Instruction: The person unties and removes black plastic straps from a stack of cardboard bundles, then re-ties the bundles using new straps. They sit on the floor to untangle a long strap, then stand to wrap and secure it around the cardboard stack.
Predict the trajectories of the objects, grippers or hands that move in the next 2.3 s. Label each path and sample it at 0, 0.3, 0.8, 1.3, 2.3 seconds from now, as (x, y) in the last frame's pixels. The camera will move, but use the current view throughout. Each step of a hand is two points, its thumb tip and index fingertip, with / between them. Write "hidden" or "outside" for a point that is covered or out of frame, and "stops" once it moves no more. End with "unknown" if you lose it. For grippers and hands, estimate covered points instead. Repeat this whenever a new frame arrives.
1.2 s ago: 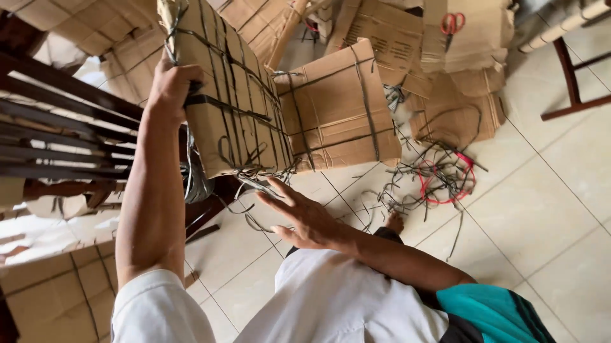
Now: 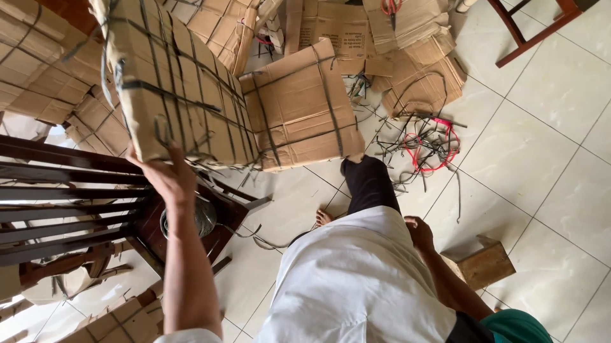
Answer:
cardboard-wrapped chair tied with black straps: (234, 110) (213, 108) (199, 99) stops
left hand: (173, 141)/(135, 136) (108, 119)/(80, 116) (84, 122)/(36, 136) (290, 226)/(282, 230) (328, 199)/(321, 202)
right hand: (406, 223)/(406, 218) (398, 233)/(399, 231) (392, 252)/(391, 250) (400, 255)/(398, 250) (433, 292)/(428, 288)

